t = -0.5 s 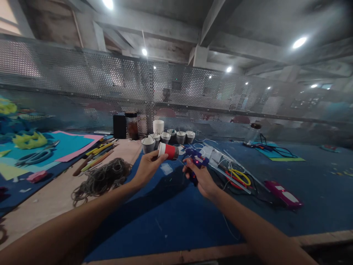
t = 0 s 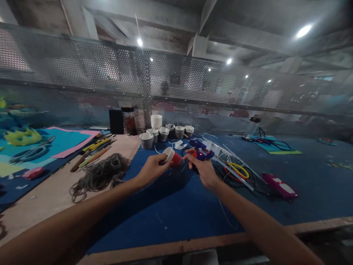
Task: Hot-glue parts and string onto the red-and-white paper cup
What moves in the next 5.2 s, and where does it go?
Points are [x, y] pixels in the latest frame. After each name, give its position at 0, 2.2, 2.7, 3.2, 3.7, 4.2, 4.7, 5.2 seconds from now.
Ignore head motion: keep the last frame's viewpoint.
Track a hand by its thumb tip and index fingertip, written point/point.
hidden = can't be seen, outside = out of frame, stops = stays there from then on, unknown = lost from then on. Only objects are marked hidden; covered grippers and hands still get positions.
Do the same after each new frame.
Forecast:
red-and-white paper cup: hidden hidden [164, 146] [164, 146] [164, 146] [168, 148] [173, 156] [176, 158]
blue hot glue gun: [201, 152] [191, 157] [191, 157] [190, 158] [192, 155] [196, 154] [204, 148] [205, 148]
strand of gray twine: [183, 167] hidden hidden hidden [172, 168] [183, 156] [183, 165] [185, 164]
right hand: [188, 154]/[187, 153] [181, 161]/[186, 169] [182, 161]/[186, 169] [181, 162]/[183, 169] [183, 159]/[184, 166] [189, 152]/[183, 153] [190, 151]/[189, 150] [193, 150]/[192, 149]

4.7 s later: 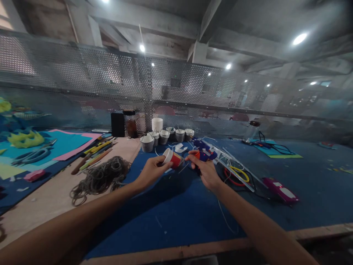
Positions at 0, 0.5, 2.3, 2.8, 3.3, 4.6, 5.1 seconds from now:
red-and-white paper cup: [173, 159] [176, 162] [167, 148] [167, 148] [165, 147] [171, 154] [173, 159]
blue hot glue gun: [204, 152] [205, 152] [192, 159] [192, 159] [190, 160] [201, 154] [204, 152]
strand of gray twine: [183, 168] [185, 167] hidden hidden hidden [183, 159] [184, 162]
left hand: [173, 163]/[173, 166] [175, 166]/[177, 167] [166, 153]/[168, 157] [166, 152]/[168, 152] [166, 151]/[168, 152] [171, 159]/[172, 160] unknown
right hand: [190, 154]/[190, 153] [193, 153]/[192, 152] [182, 164]/[185, 170] [181, 164]/[185, 172] [181, 165]/[184, 172] [189, 157]/[187, 154] [192, 154]/[191, 153]

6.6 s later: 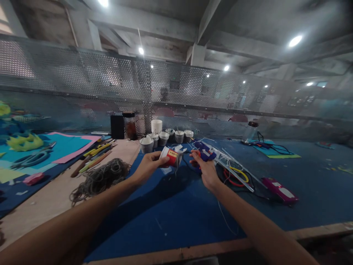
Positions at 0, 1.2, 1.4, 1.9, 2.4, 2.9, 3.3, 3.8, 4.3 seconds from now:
red-and-white paper cup: [170, 157] [160, 147] [159, 145] [155, 142] [165, 147] stops
blue hot glue gun: [204, 152] [206, 152] [208, 151] [208, 151] [192, 160] [192, 160] [191, 160] [190, 161] [188, 163]
left hand: [170, 158]/[172, 157] [159, 147]/[162, 145] [158, 147]/[160, 144] [155, 143]/[157, 142] [165, 152]/[167, 150] [166, 153]/[168, 151] [166, 153]/[168, 151] stops
right hand: [194, 152]/[193, 151] [195, 152]/[196, 150] [197, 151]/[198, 150] [197, 150]/[198, 152] [182, 165]/[187, 175] stops

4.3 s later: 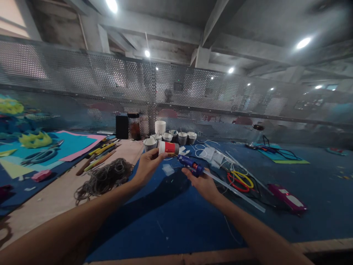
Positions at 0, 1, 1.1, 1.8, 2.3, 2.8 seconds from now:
red-and-white paper cup: [168, 149] [170, 152] [170, 152] [170, 152] [173, 157] [180, 168]
blue hot glue gun: [191, 166] [197, 162] stops
left hand: [168, 153]/[170, 150] [169, 154]/[171, 153] [169, 154]/[170, 153] [169, 153]/[172, 152] [174, 159]/[175, 159] [181, 171]/[183, 171]
right hand: [183, 168]/[187, 176] [190, 162]/[186, 166] [190, 161]/[187, 166] [188, 164]/[186, 165] [188, 163]/[185, 163] [190, 163]/[191, 163]

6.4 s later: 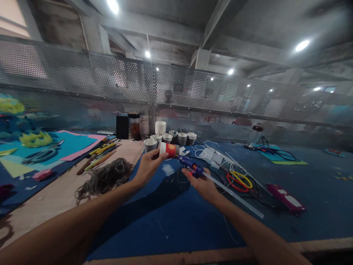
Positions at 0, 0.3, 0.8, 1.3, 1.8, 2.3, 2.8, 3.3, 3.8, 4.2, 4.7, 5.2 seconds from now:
red-and-white paper cup: [169, 150] [169, 150] [168, 150] [170, 152] [177, 165] [180, 168] [180, 167] [176, 161] [171, 153] stops
blue hot glue gun: [192, 166] [191, 167] [194, 164] [197, 162] [203, 160] [203, 159] [202, 158] [204, 157] [195, 164] [194, 163] [193, 165] [192, 167]
strand of gray twine: hidden hidden hidden [181, 165] [189, 176] [190, 176] [190, 176] [187, 180] [181, 175] hidden hidden hidden
left hand: [169, 154]/[170, 155] [168, 153]/[170, 154] [168, 152]/[169, 151] [169, 154]/[172, 154] [178, 167]/[179, 167] [180, 171]/[180, 171] [179, 169]/[179, 169] [176, 161]/[177, 161] [170, 156]/[172, 156] stops
right hand: [184, 170]/[188, 176] [184, 170]/[186, 176] [185, 167]/[187, 174] [188, 164]/[187, 170] [190, 162]/[187, 161] [193, 160]/[191, 159] [193, 159]/[191, 159] [194, 158]/[194, 165] [185, 167]/[188, 173] [185, 169]/[188, 173] [185, 171]/[186, 171] [183, 169]/[188, 174]

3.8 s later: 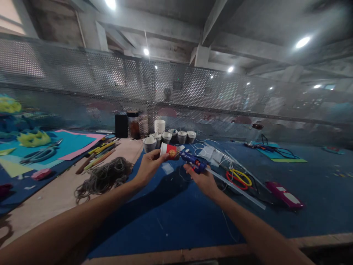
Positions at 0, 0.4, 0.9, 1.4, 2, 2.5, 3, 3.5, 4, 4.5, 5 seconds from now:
red-and-white paper cup: [170, 152] [170, 151] [169, 150] [169, 150] [168, 149] [170, 150] [171, 153] [177, 164] [179, 166] [179, 165] [173, 155]
blue hot glue gun: [194, 162] [194, 162] [193, 163] [191, 165] [190, 166] [202, 157] [198, 159] [205, 156] [204, 154] [204, 154] [207, 148]
strand of gray twine: [181, 173] hidden hidden hidden hidden [181, 170] [186, 167] [189, 171] [189, 171] [189, 170] [187, 156]
left hand: [170, 154]/[171, 154] [170, 154]/[172, 153] [169, 154]/[170, 154] [169, 152]/[170, 152] [168, 151]/[169, 152] [169, 153]/[170, 152] [170, 155]/[172, 155] [178, 166]/[179, 166] [179, 169]/[180, 169] [178, 167]/[178, 167] [172, 155]/[173, 156]
right hand: [185, 165]/[188, 171] [184, 167]/[188, 171] [184, 169]/[186, 169] [183, 167]/[188, 172] [182, 169]/[187, 174] [194, 157]/[188, 161] [190, 159]/[185, 157] [192, 157]/[190, 157] [194, 157]/[191, 156] [194, 157]/[192, 156] [198, 147]/[194, 151]

